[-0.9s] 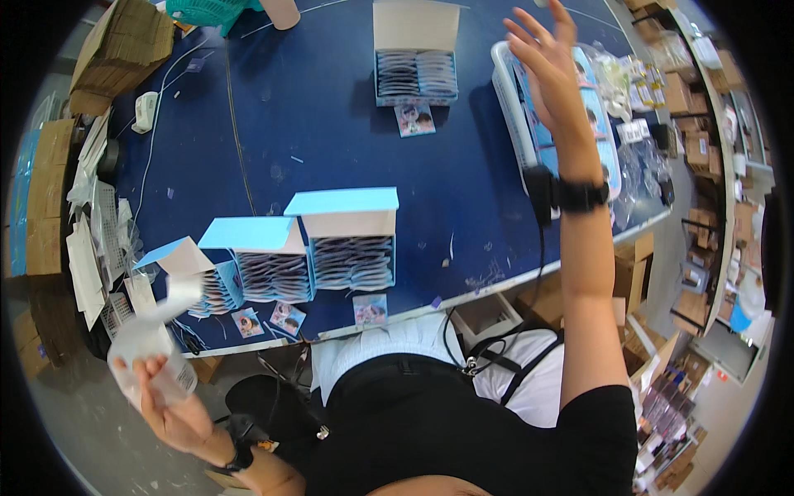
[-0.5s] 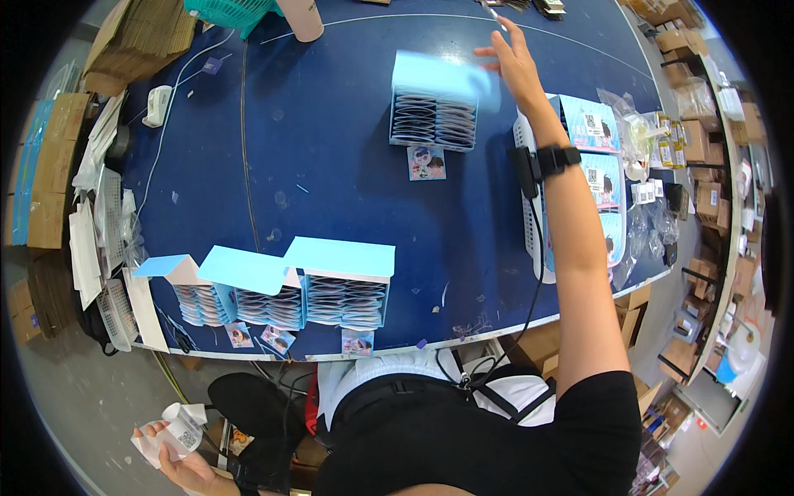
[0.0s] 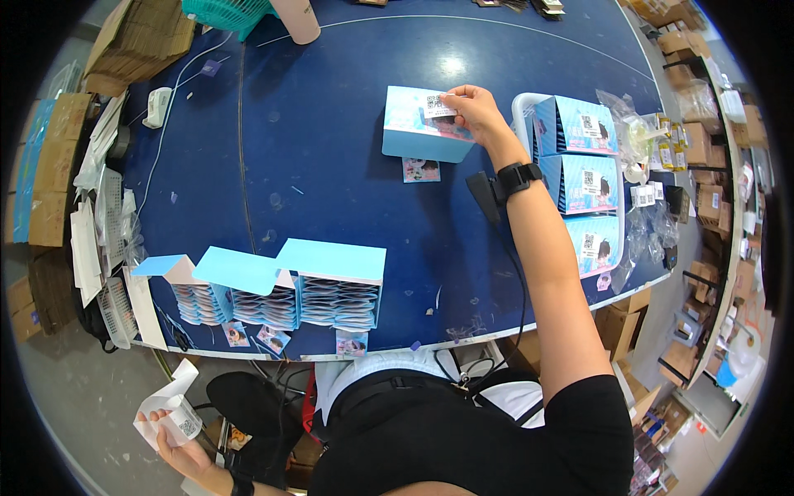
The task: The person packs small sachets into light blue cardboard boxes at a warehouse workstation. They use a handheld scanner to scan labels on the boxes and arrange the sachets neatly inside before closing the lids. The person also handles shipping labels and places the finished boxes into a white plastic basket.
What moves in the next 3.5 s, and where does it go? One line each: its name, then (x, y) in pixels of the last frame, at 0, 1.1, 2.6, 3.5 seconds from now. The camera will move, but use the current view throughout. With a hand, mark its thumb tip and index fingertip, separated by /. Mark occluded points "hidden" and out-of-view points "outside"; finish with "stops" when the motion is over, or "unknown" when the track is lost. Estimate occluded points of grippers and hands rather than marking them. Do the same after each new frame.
white strip of labels: (170, 412) (155, 297) (167, 347) (167, 347)
white QR code sticker: (439, 107) (425, 98) stops
small printed picture sachet: (421, 170) (415, 167) (430, 377) (443, 229)
left hand: (160, 428)/(143, 410) (156, 311)/(159, 307) (419, 392)/(458, 353) (356, 328)/(384, 293)
right hand: (440, 97)/(444, 98) (425, 180)/(421, 152) (445, 358)/(445, 349) (460, 228)/(464, 208)

